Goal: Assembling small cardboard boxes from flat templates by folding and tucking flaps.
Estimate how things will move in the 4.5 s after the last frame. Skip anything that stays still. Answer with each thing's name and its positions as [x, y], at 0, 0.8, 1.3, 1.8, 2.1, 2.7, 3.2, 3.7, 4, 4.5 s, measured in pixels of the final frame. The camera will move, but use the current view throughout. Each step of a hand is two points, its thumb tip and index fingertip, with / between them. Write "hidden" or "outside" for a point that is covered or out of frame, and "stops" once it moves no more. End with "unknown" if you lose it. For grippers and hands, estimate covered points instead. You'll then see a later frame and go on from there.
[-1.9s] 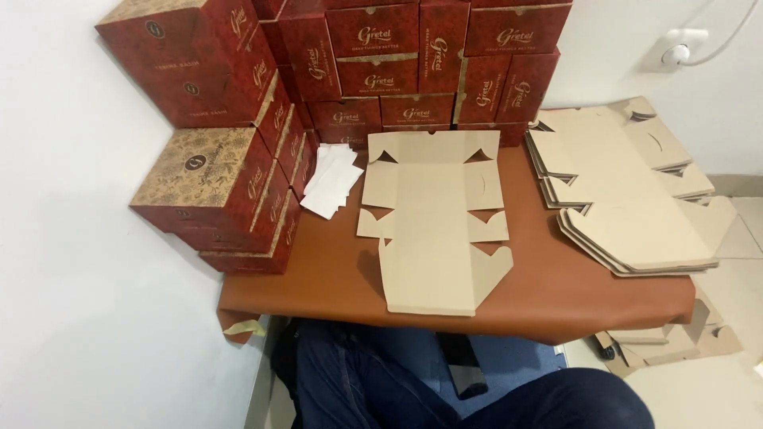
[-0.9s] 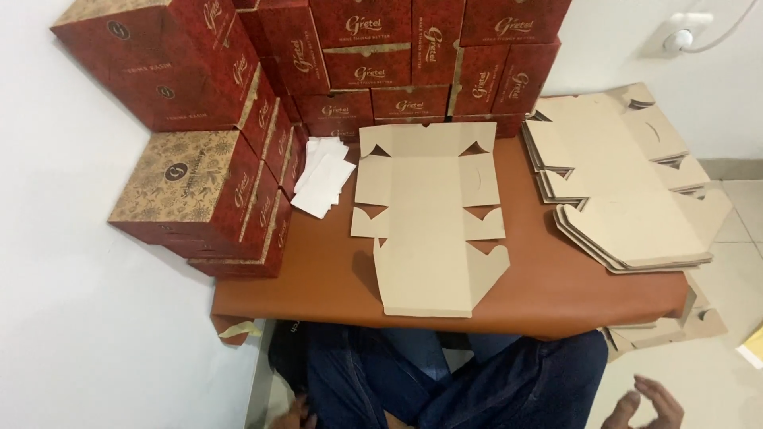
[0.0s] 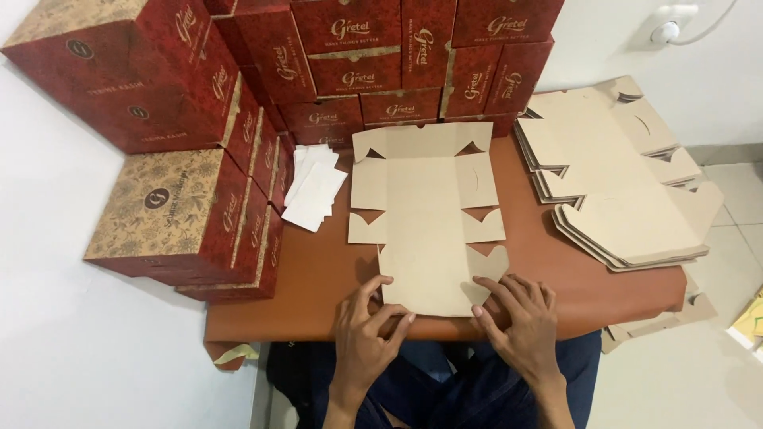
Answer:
left hand: [415, 317]/[408, 317] [413, 304]/[396, 271] [413, 303]/[390, 271] [419, 310]/[396, 276] [424, 316]/[414, 281] [431, 310]/[407, 270] [384, 297]/[376, 262] [387, 300]/[385, 271] [386, 300]/[384, 271] [398, 259]/[363, 220]
right hand: [470, 308]/[480, 278] [458, 301]/[477, 290] [459, 302]/[493, 265] [467, 294]/[489, 255] [453, 301]/[450, 275] [452, 311]/[450, 271] [492, 300]/[490, 280] [484, 236]/[495, 203] [441, 253]/[441, 229] [438, 262]/[441, 237]

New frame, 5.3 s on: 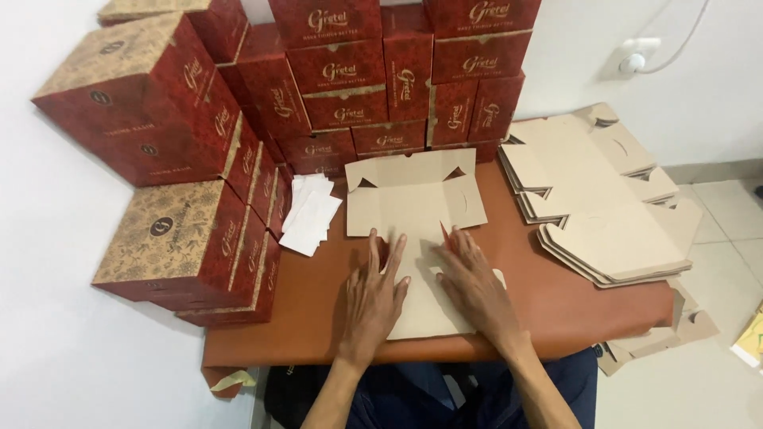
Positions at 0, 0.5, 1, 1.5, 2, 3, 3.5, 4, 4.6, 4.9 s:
cardboard box template: [415, 238] [415, 233] [420, 240] [423, 251] [425, 252] [418, 247] [417, 247] [418, 245] stops
left hand: [406, 278]/[405, 237] [383, 275]/[363, 253] [394, 377]/[380, 287] [379, 358]/[383, 294] [370, 290]/[366, 270] [389, 259]/[372, 236] [402, 265]/[370, 234] [400, 265]/[365, 218] [375, 246]/[362, 212] [358, 237]/[362, 227]
right hand: [439, 277]/[432, 250] [468, 273]/[478, 246] [461, 368]/[455, 294] [483, 346]/[462, 329] [497, 276]/[498, 252] [434, 229]/[440, 209] [419, 249]/[439, 209] [444, 248]/[445, 201] [462, 223]/[467, 194] [471, 217]/[466, 213]

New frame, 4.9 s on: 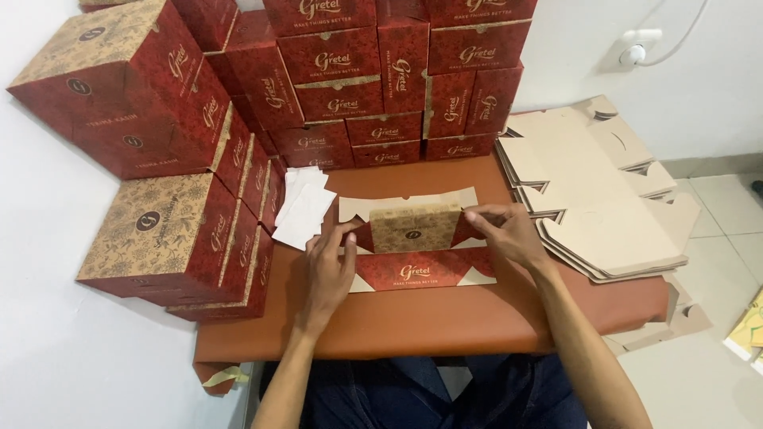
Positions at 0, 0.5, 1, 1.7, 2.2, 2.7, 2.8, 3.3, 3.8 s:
cardboard box template: [414, 242] [416, 254] [415, 254] [422, 257] [424, 271] [422, 277] [422, 275] [420, 259] [412, 257]
left hand: [355, 239]/[360, 229] [372, 280]/[383, 275] [435, 293]/[418, 255] [421, 309]/[419, 269] [412, 289]/[395, 257] [384, 269]/[404, 238] [375, 253]/[402, 229] [379, 202]/[387, 186] [341, 290]/[318, 271]
right hand: [468, 220]/[462, 215] [463, 241]/[450, 261] [442, 252]/[440, 249] [464, 234]/[441, 225] [494, 306]/[464, 293] [436, 367]/[416, 358] [435, 367]/[416, 355] [427, 369]/[410, 357] [484, 327]/[509, 292]

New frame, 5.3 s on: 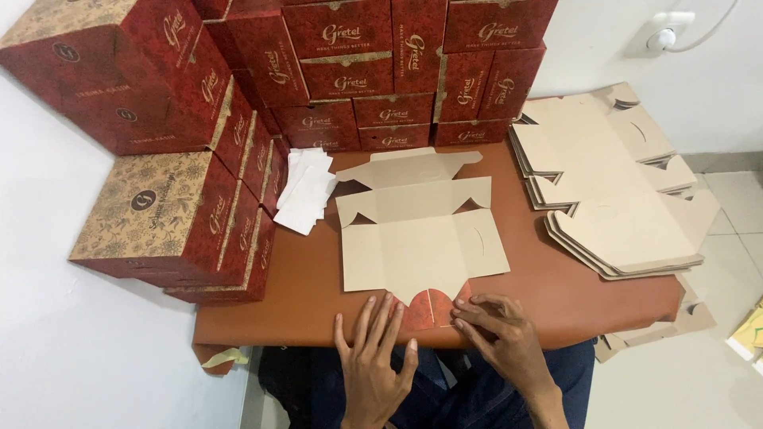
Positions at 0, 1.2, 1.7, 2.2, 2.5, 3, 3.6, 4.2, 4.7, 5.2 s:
cardboard box template: [417, 242] [416, 242] [420, 249] [418, 242] [418, 238] [418, 237] [418, 236] [420, 257] stops
left hand: [413, 345]/[401, 306] [394, 329]/[377, 288] [379, 350]/[380, 305] [363, 291]/[354, 275] [370, 293]/[377, 268] [426, 321]/[419, 275] [427, 320]/[415, 272] [412, 332]/[403, 302] stops
right hand: [458, 329]/[457, 310] [459, 340]/[465, 281] [476, 343]/[464, 298] [478, 283]/[490, 262] [455, 287]/[467, 265] [426, 301]/[435, 265] [422, 305]/[434, 268] [455, 358]/[452, 341] [481, 272]/[495, 241] [433, 287]/[433, 260]

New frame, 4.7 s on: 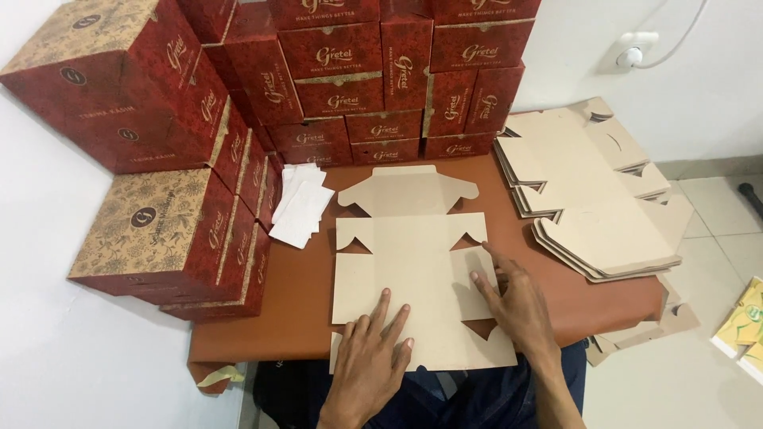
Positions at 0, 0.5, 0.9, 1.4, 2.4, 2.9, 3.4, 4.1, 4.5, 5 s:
cardboard box template: [412, 267] [410, 265] [409, 267] [408, 266] [413, 268] [393, 293] [408, 275] [455, 240] [453, 244] [455, 236]
left hand: [408, 340]/[402, 310] [409, 339]/[403, 308] [392, 328]/[391, 298] [368, 302]/[352, 260] [411, 325]/[391, 282] [328, 319]/[342, 284] [346, 269]/[354, 251] [336, 304]/[357, 278] [354, 306]/[364, 295] [396, 271]/[403, 261]
right hand: [474, 280]/[486, 250] [428, 295]/[427, 269] [423, 305]/[427, 273] [422, 303]/[428, 272] [446, 288]/[440, 263] [493, 237]/[488, 222] [515, 281]/[509, 255] [546, 279]/[562, 252] [440, 273]/[433, 251] [428, 267]/[418, 269]

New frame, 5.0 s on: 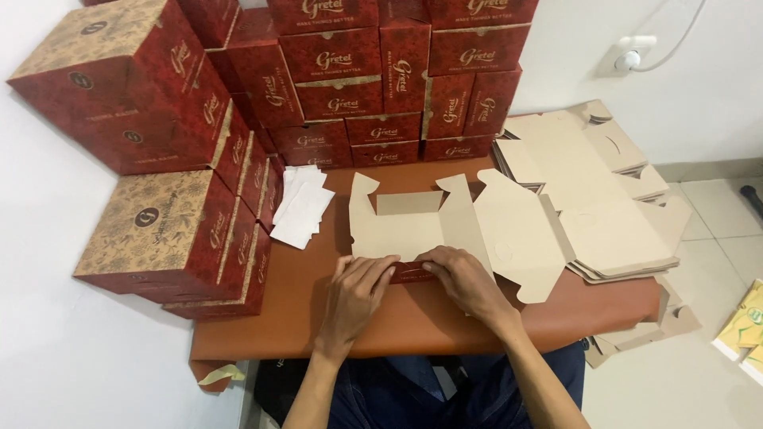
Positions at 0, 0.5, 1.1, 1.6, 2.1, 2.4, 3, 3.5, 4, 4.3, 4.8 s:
cardboard box template: [451, 235] [455, 234] [455, 235] [454, 232] [446, 225] [445, 225] [433, 226] [427, 223] [412, 232] [409, 248] [404, 259]
left hand: [393, 270]/[400, 260] [407, 271]/[404, 265] [410, 276]/[410, 259] [408, 276]/[407, 266] [408, 274]/[406, 263] [407, 273]/[406, 264] [411, 275]/[409, 264] [411, 275]/[409, 264] [439, 313]/[426, 271] [443, 335]/[444, 294] [396, 298]/[403, 285]
right hand: [424, 265]/[415, 268] [425, 268]/[413, 266] [491, 329]/[474, 269] [492, 280]/[478, 271] [465, 256]/[461, 251] [467, 265]/[462, 251] [438, 264]/[436, 264] [433, 267]/[440, 263] [435, 278]/[444, 263] [468, 260]/[459, 235] [461, 248]/[440, 239]

